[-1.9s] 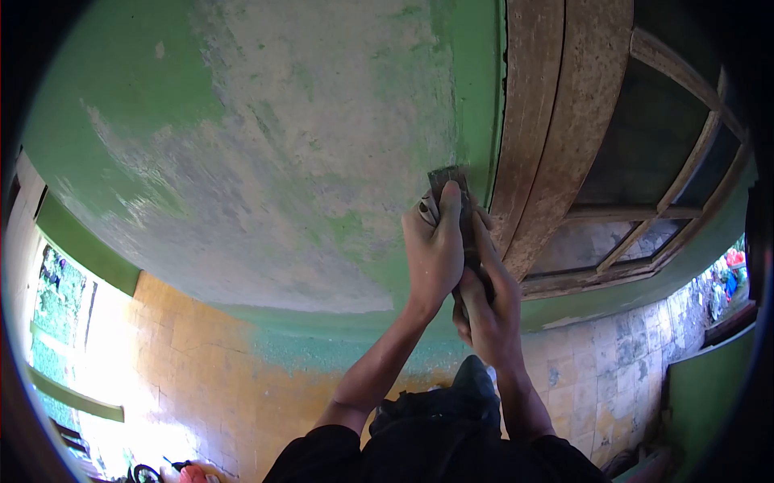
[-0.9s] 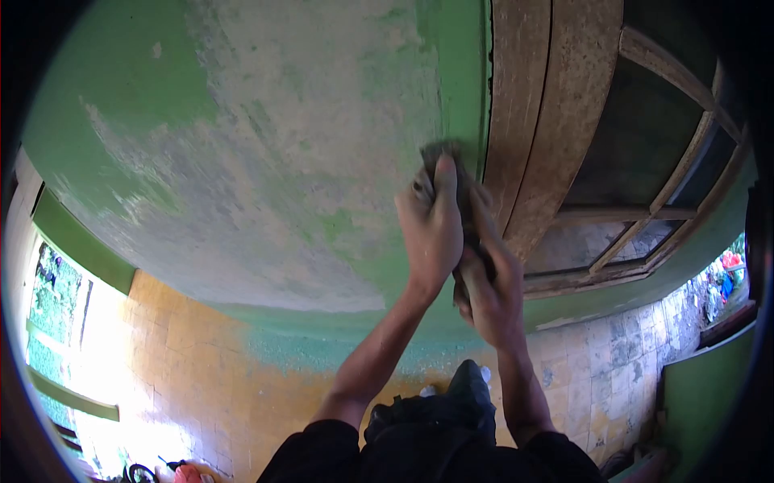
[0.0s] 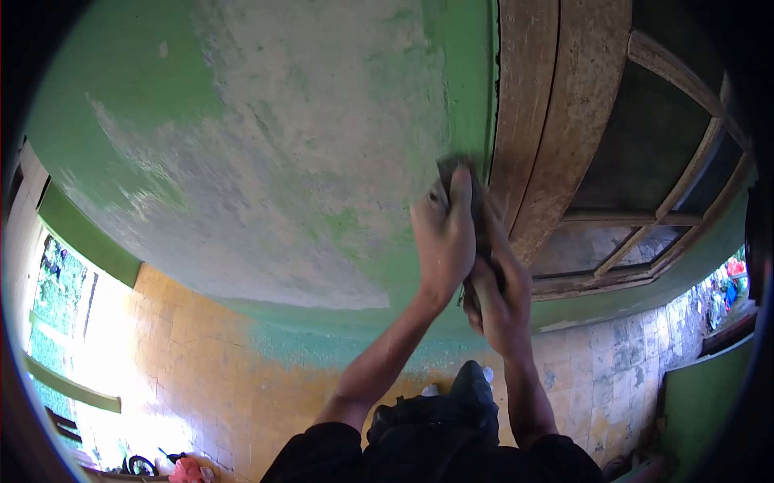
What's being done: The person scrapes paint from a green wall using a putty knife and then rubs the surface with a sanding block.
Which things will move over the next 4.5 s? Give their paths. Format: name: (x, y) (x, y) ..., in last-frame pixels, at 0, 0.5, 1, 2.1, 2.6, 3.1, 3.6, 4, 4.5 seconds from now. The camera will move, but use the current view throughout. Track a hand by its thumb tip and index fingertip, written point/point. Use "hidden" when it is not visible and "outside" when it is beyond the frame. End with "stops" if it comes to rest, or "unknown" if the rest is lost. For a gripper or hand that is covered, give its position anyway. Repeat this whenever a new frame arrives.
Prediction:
metal putty knife with dark handle: (479, 229) (485, 215) (471, 252) (469, 245) (468, 237) (470, 245) stops
folded gray sandpaper pad: (437, 198) (443, 180) (436, 236) (436, 229) (434, 219) (436, 228) (439, 227) (435, 219) (434, 223)
left hand: (459, 174)/(473, 204) (469, 173)/(482, 201) (453, 212)/(472, 226) (453, 202)/(475, 224) (454, 193)/(475, 218) (454, 199)/(475, 225) (458, 198)/(481, 223) (455, 192)/(470, 204) (456, 198)/(474, 221)
right hand: (478, 273)/(479, 216) (485, 267)/(489, 210) (474, 290)/(479, 242) (469, 281)/(475, 232) (470, 271)/(476, 218) (470, 275)/(476, 225) (473, 276)/(477, 226) (473, 281)/(479, 230) (468, 284)/(474, 234)

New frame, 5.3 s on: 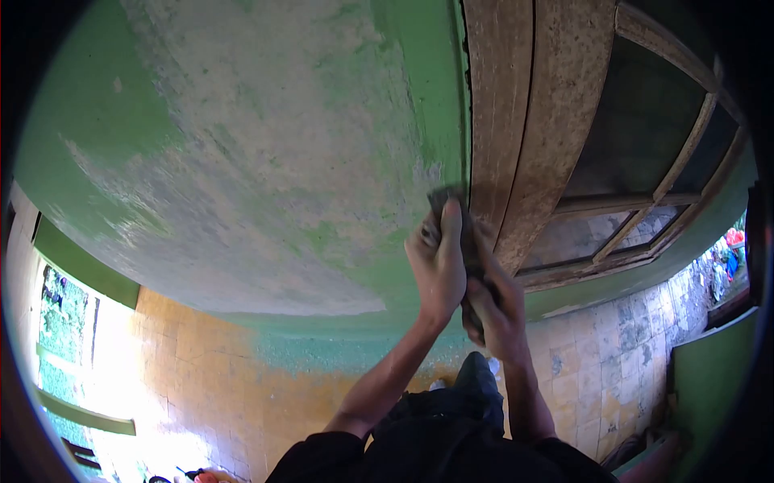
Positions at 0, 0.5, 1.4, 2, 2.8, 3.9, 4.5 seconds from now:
metal putty knife with dark handle: (469, 256) (483, 316) (472, 294) (454, 260) (412, 170) (423, 181) (436, 168)
folded gray sandpaper pad: (431, 232) (414, 326) (411, 369) (369, 245) (299, 124) (304, 136) (310, 127)
left hand: (449, 201)/(471, 221) (405, 317)/(414, 323) (414, 365)/(412, 362) (410, 226)/(440, 178) (389, 113)/(417, 59) (398, 115)/(428, 62) (407, 108)/(445, 53)
right hand: (471, 288)/(472, 234) (484, 331)/(495, 299) (481, 372)/(491, 379) (454, 294)/(465, 212) (405, 204)/(423, 104) (420, 217)/(438, 117) (432, 203)/(449, 105)

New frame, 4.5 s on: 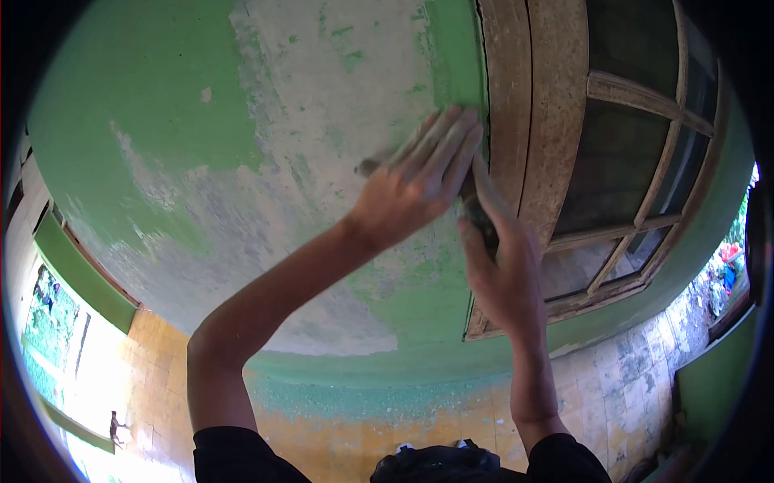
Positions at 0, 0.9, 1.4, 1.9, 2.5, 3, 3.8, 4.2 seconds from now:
metal putty knife with dark handle: (472, 199) (459, 305) (467, 420) (415, 389) (459, 247) (454, 208) (461, 193) (460, 168)
folded gray sandpaper pad: (385, 167) (387, 296) (374, 436) (382, 361) (404, 320) (372, 185) (370, 173) (365, 146)
left hand: (450, 160)/(479, 125) (428, 292)/(454, 255) (383, 433)/(381, 436) (398, 355)/(396, 372) (429, 290)/(445, 242) (437, 180)/(459, 134) (437, 161)/(458, 115) (439, 142)/(459, 94)
right hand: (470, 222)/(481, 159) (456, 326)/(466, 277) (466, 432)/(467, 413) (430, 414)/(407, 392) (467, 283)/(476, 233) (457, 238)/(463, 186) (463, 232)/(466, 177) (467, 217)/(469, 158)

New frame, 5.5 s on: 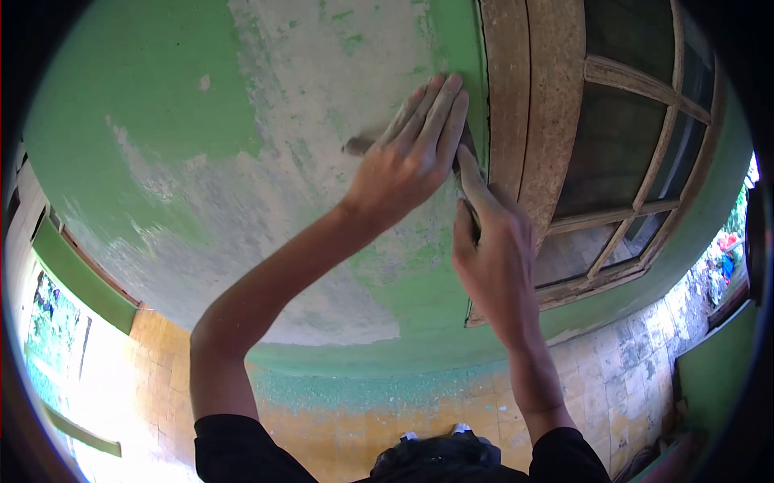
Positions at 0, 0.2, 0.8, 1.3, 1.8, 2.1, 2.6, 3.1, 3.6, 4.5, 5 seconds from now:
metal putty knife with dark handle: (463, 169) (462, 153) (446, 381) (415, 395) (421, 408) (402, 403) (504, 363) (563, 360) (572, 358) (503, 371) (502, 364)
folded gray sandpaper pad: (370, 147) (363, 130) (435, 389) (410, 410) (392, 416) (392, 415) (380, 312) (458, 209) (438, 220) (488, 383) (491, 393)
left hand: (443, 140)/(465, 93) (441, 125)/(464, 77) (419, 375)/(434, 373) (409, 396)/(425, 396) (389, 413)/(385, 407) (395, 410)/(396, 408) (382, 297)/(382, 309) (462, 212)/(456, 214) (437, 217)/(435, 220) (473, 362)/(477, 378) (488, 372)/(497, 377)
right hand: (472, 210)/(470, 157) (468, 188)/(466, 137) (432, 404)/(443, 388) (403, 419)/(414, 400) (400, 423)/(417, 409) (400, 418)/(409, 401) (499, 380)/(508, 365) (562, 374)/(565, 363) (570, 371)/(574, 360) (491, 387)/(493, 375) (489, 388)/(486, 377)

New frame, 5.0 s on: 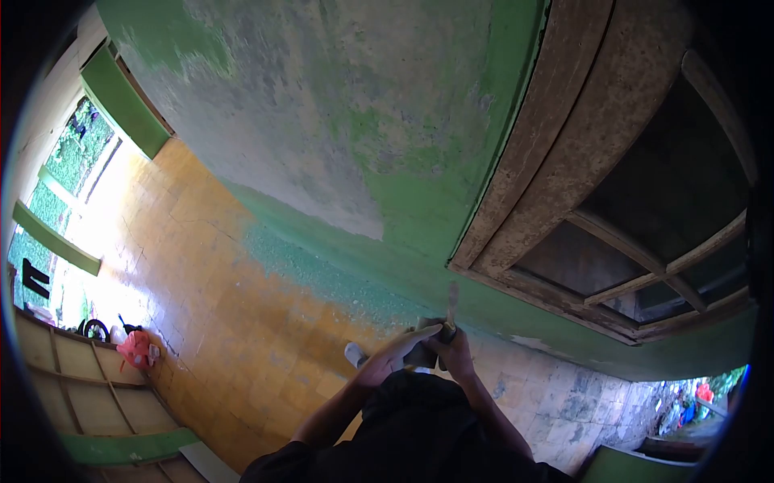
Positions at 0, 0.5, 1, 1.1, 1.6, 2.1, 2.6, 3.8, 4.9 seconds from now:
metal putty knife with dark handle: (450, 322) (460, 321) (494, 340) (499, 342) (510, 350) (517, 357) (525, 356) (516, 368) (490, 392)
folded gray sandpaper pad: (423, 344) (430, 341) (407, 93) (460, 138) (459, 162) (468, 103) (466, 84) outside hidden
left hand: (433, 322)/(440, 334) (435, 313)/(444, 319) (435, 89)/(428, 99) (476, 139)/(466, 142) (482, 157)/(470, 169) (491, 117)/(482, 123) (494, 97)/(483, 103) outside unknown
right hand: (423, 338)/(429, 326) (438, 332)/(443, 317) (476, 344)/(481, 334) (480, 346)/(485, 337) (493, 354)/(498, 346) (505, 355)/(506, 350) (515, 359)/(515, 354) (506, 370)/(507, 367) (481, 391)/(483, 401)

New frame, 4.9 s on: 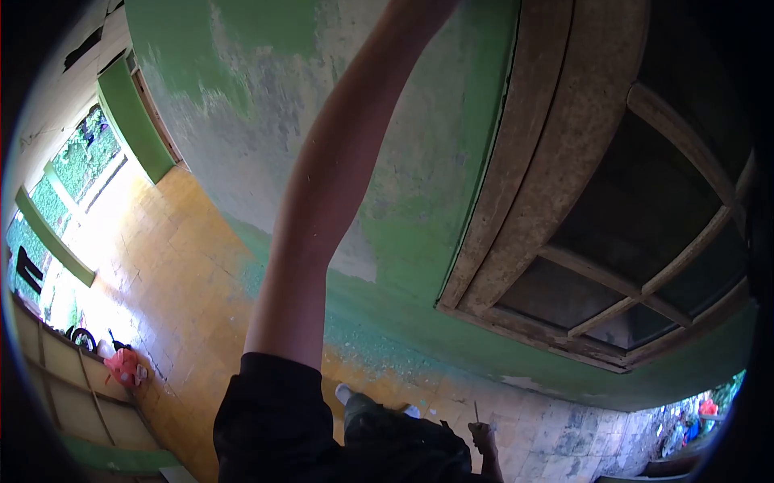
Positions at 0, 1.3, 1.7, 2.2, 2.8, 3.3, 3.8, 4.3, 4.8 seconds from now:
metal putty knife with dark handle: (479, 425) (465, 449) (453, 434) (448, 416) (467, 331) (469, 314) (428, 272) (421, 268) (403, 249)
folded gray sandpaper pad: hidden (448, 226) (454, 229) (429, 224) (357, 183) (389, 211) (369, 201) (360, 203) (353, 199)
left hand: outside (445, 218)/(441, 225) (460, 232)/(456, 236) (438, 227)/(430, 235) (356, 179)/(361, 183) (400, 215)/(396, 220) (383, 206)/(379, 207) (362, 203)/(364, 208) (356, 197)/(358, 204)
right hand: (470, 425)/(472, 434) (456, 446)/(458, 453) (443, 435)/(447, 441) (438, 419)/(442, 424) (456, 343)/(469, 323) (454, 329)/(474, 303) (423, 282)/(440, 257) (419, 280)/(433, 250) (401, 261)/(408, 231)

